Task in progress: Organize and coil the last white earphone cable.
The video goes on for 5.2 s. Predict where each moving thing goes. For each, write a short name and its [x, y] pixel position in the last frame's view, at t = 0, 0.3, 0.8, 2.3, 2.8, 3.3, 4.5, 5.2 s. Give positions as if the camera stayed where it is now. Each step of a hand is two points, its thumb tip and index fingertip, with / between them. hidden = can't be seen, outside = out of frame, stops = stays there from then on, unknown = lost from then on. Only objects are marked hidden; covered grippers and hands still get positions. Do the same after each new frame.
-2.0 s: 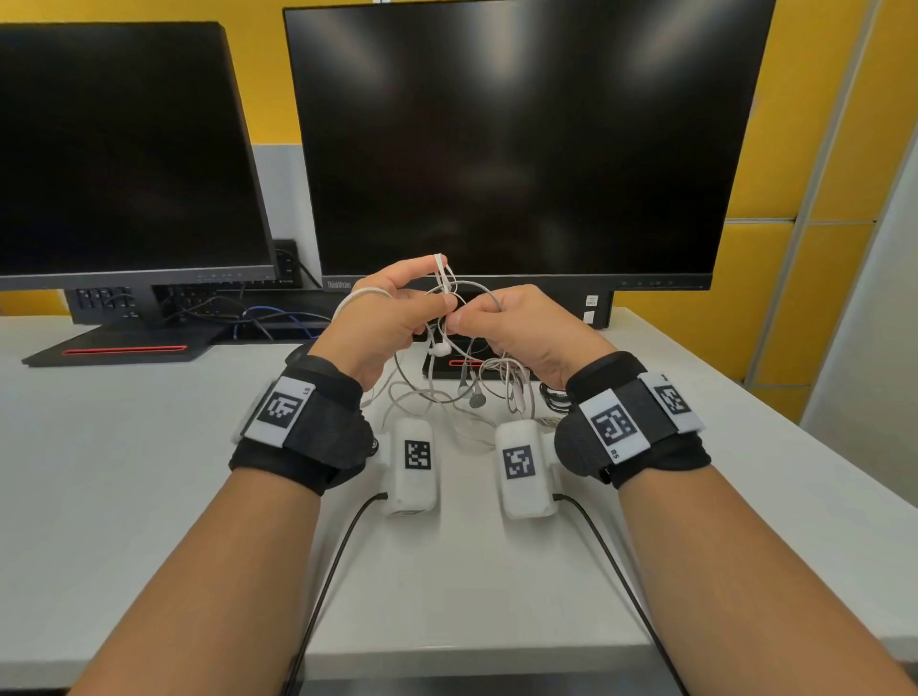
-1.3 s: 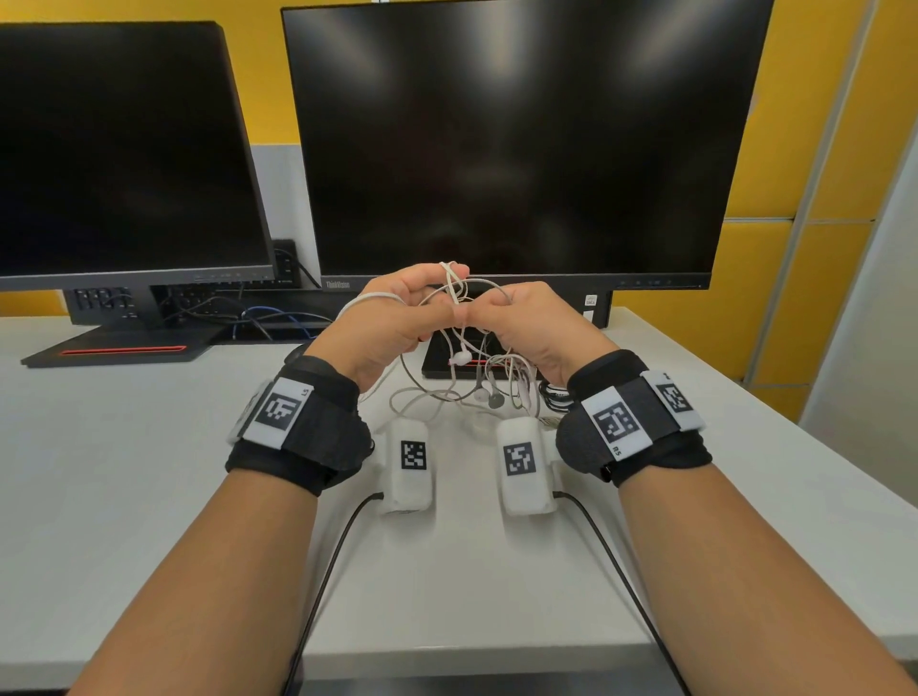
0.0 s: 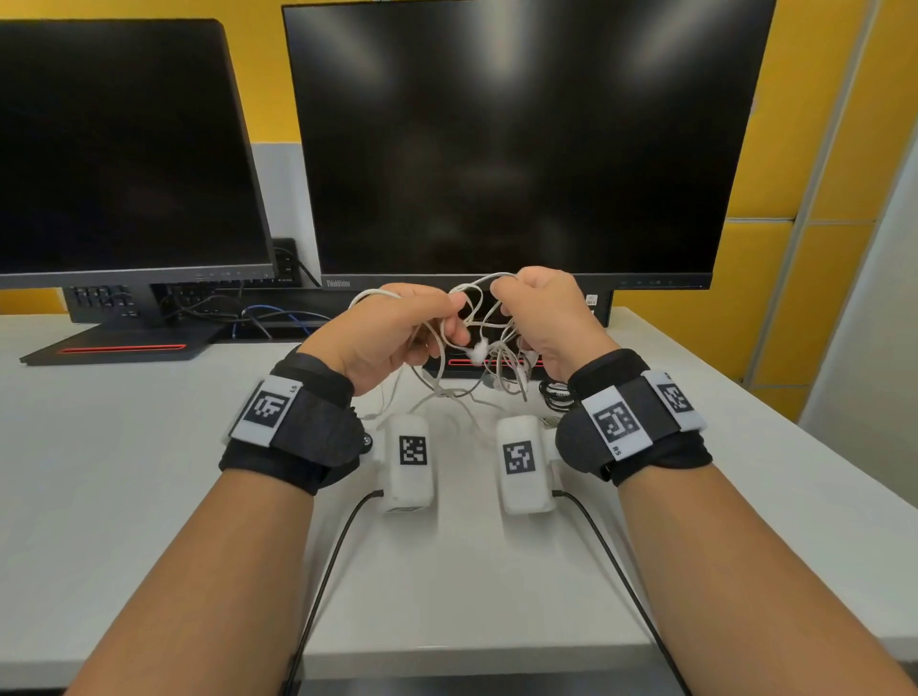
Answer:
white wired earphones: [478, 327] [465, 327] [442, 307] [453, 346] [472, 272] [477, 261] [460, 229] [456, 213]
gray wired earphones: [480, 373] [473, 376] [466, 397] [461, 420] [472, 413] [457, 394] [455, 436] [455, 436]
left hand: [460, 296]/[457, 332] [447, 288]/[463, 304] [407, 259]/[432, 268] [469, 271]/[477, 318] [495, 307]/[503, 313] [453, 148]/[477, 165] [444, 228]/[457, 256] [443, 239]/[454, 254]
right hand: [496, 282]/[496, 297] [484, 294]/[490, 311] [488, 277]/[472, 298] [463, 275]/[447, 288] [470, 135]/[445, 144] [458, 267]/[438, 281] [478, 227]/[441, 274] [512, 193]/[496, 190]

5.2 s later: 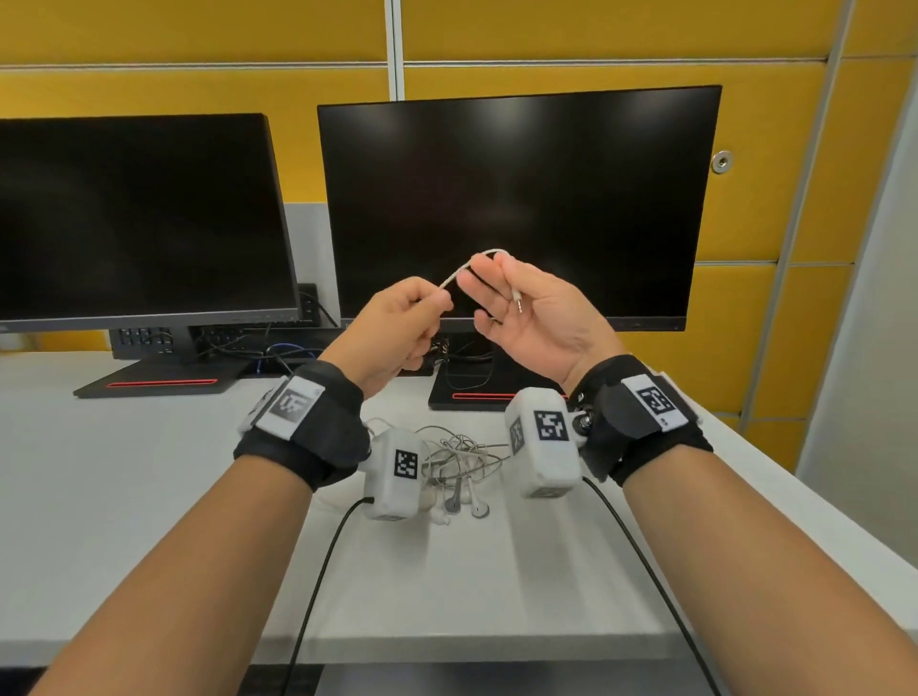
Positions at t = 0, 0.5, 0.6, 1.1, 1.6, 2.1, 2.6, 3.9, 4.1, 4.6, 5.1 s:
white wired earphones: [456, 276] [458, 326] [455, 337] [453, 355] [462, 335] [474, 336] [488, 324] [473, 340] [474, 343] [494, 331] [498, 324]
gray wired earphones: [456, 462] [456, 462] [456, 462] [456, 462] [456, 462] [456, 462] [456, 462] [456, 421] [449, 418] [476, 408] [479, 418]
left hand: [445, 295]/[454, 307] [457, 293]/[454, 314] [458, 295]/[459, 319] [442, 301]/[445, 320] [433, 292]/[444, 319] [459, 320]/[473, 333] [466, 332]/[482, 343] [464, 349]/[470, 352] [451, 339]/[463, 334] [450, 331]/[451, 315] [471, 394]/[481, 380]
right hand: [500, 261]/[487, 260] [455, 343]/[433, 347] [461, 304]/[440, 324] [456, 312]/[442, 352] [465, 350]/[445, 353] [468, 305]/[445, 336] [481, 293]/[459, 296] [463, 321]/[454, 325] [451, 342]/[454, 355] [492, 308]/[482, 325] [499, 291]/[487, 294]

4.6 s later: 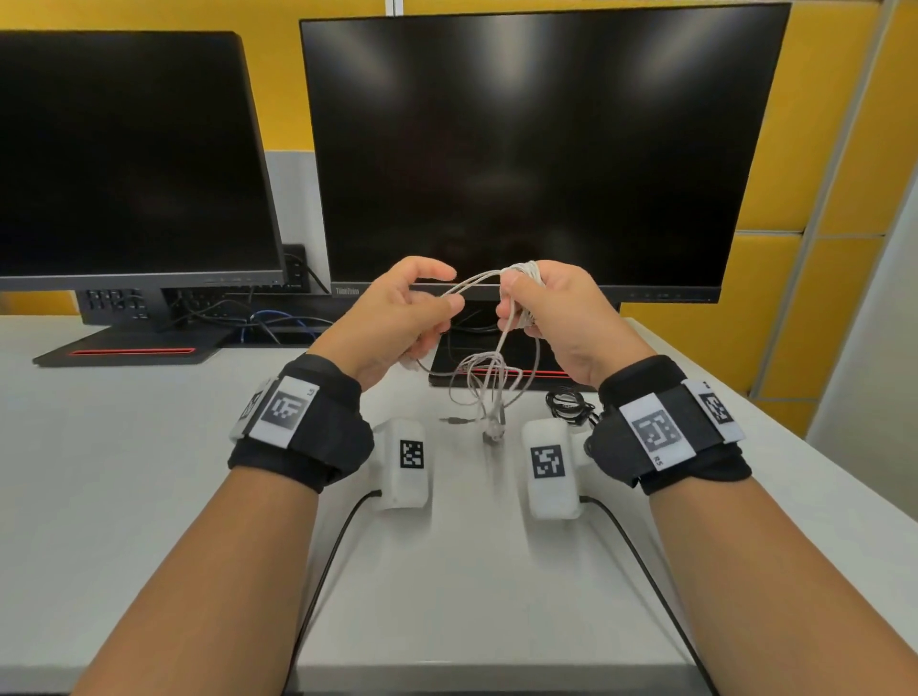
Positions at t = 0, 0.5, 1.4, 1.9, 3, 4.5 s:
white wired earphones: [509, 297] [516, 289] [518, 268] [513, 280] [519, 282] [494, 309]
gray wired earphones: [486, 387] [490, 399] [432, 332] [470, 388] [436, 358] [464, 413]
left hand: [458, 296]/[459, 277] [482, 371]/[494, 354] [378, 318]/[388, 287] [443, 339]/[492, 295] [373, 236]/[377, 248] [475, 299]/[468, 290]
right hand: [508, 270]/[496, 290] [518, 249]/[503, 253] [561, 213]/[539, 241] [523, 230]/[497, 243] [543, 237]/[525, 256] [482, 298]/[468, 304]

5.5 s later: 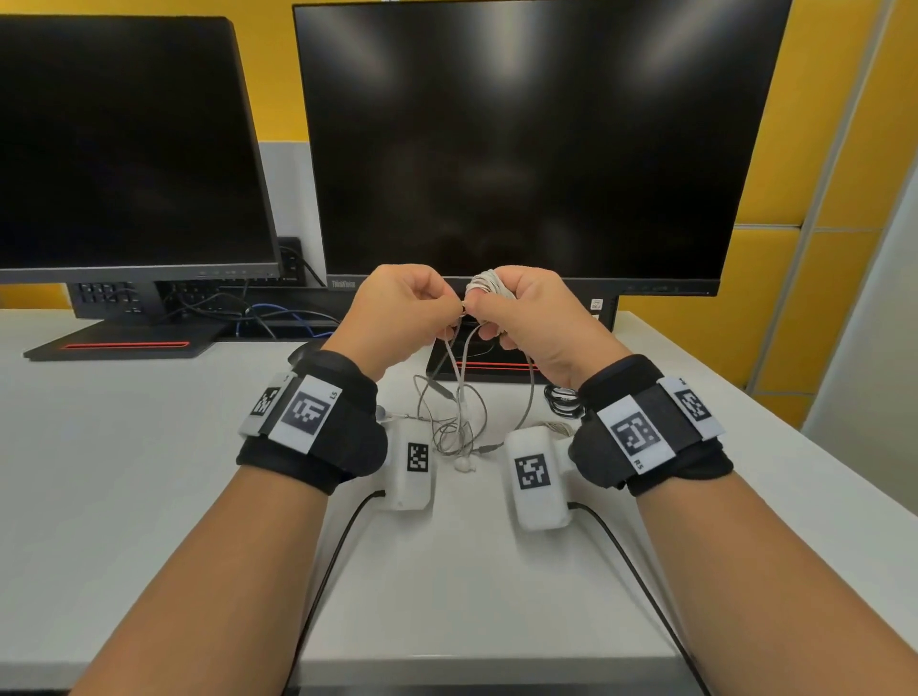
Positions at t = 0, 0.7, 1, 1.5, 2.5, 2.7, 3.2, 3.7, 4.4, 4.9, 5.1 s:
white wired earphones: [482, 301] [483, 304] [481, 303] [475, 308] [498, 284] [505, 280] [504, 273] [504, 280] [502, 259] [518, 245] [514, 264]
left hand: [452, 300]/[461, 306] [456, 302]/[464, 297] [448, 301]/[456, 302] [445, 290]/[456, 292] [470, 297]/[479, 302] [472, 314]/[470, 299] [487, 303]/[482, 300] [447, 262]/[457, 258] [494, 304]/[488, 273] [497, 350]/[502, 354] [490, 314]/[494, 325]
right hand: [468, 296]/[461, 304] [468, 298]/[463, 311] [470, 293]/[465, 302] [459, 296]/[459, 321] [489, 259]/[475, 265] [500, 251]/[483, 254] [502, 249]/[485, 250] [486, 267]/[476, 279] [503, 234]/[469, 230] [508, 215]/[487, 199] [504, 243]/[490, 256]

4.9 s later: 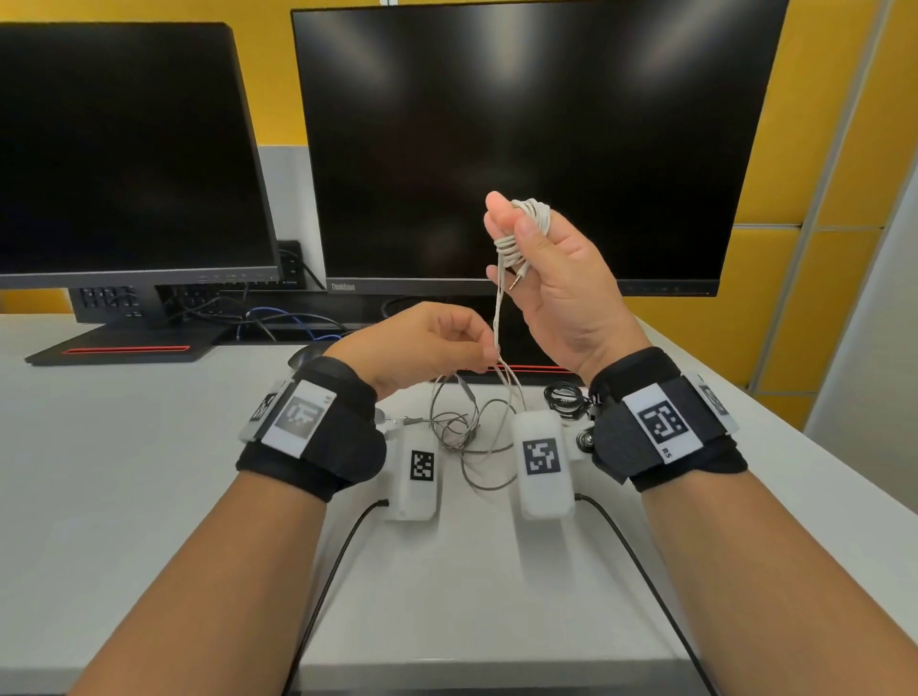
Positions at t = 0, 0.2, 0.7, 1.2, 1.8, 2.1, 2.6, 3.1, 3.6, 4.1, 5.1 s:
white wired earphones: [516, 247] [513, 265] [492, 286] [497, 284] [484, 284] [479, 292] [482, 322] [469, 317] [493, 306] [477, 302] [485, 307]
gray wired earphones: [465, 428] [464, 416] [414, 395] [438, 408] [465, 438] stops
left hand: [496, 352]/[501, 355] [488, 316]/[493, 326] [406, 269]/[423, 272] [468, 274]/[473, 243] [465, 270]/[490, 292] [455, 271]/[474, 287] [487, 287]/[503, 276] [461, 284]/[473, 277] [470, 302]/[474, 306] [474, 300]/[476, 317] [477, 291]/[479, 288]
right hand: [506, 216]/[485, 202] [503, 244]/[489, 258] [512, 287]/[504, 299] [493, 249]/[476, 262] [479, 270]/[476, 297] [486, 261]/[489, 303] [476, 267]/[452, 295] [470, 296]/[459, 296] [499, 277]/[483, 286] [480, 280]/[461, 281] [480, 286]/[469, 282]

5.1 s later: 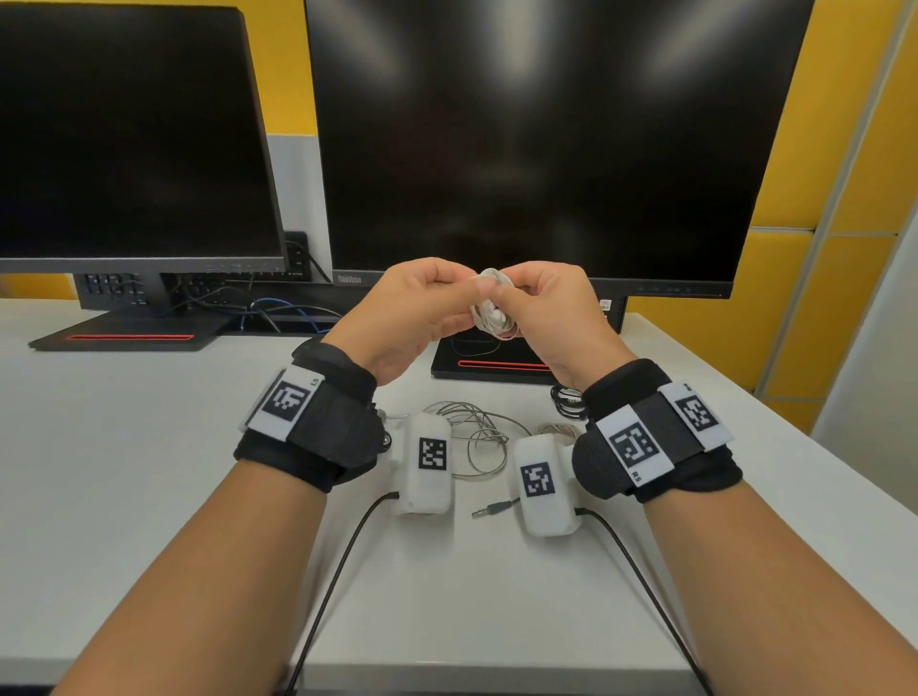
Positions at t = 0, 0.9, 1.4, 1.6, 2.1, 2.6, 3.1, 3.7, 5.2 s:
white wired earphones: [495, 303] [484, 309] [498, 302] [498, 299] [492, 289] [479, 284] [472, 319] [474, 308] [482, 302]
left hand: [488, 286]/[490, 283] [479, 303]/[485, 287] [482, 280]/[477, 278] [471, 283]/[488, 273] [473, 303]/[470, 279] [456, 271]/[477, 284] [467, 296]/[471, 306] [473, 285]/[473, 297] [477, 258]/[484, 293]
right hand: [490, 281]/[479, 277] [483, 312]/[471, 286] [494, 292]/[490, 276] [500, 290]/[490, 275] [498, 283]/[490, 264] [498, 281]/[491, 266] [520, 267]/[505, 270] [483, 278]/[473, 276] [480, 295]/[475, 299]

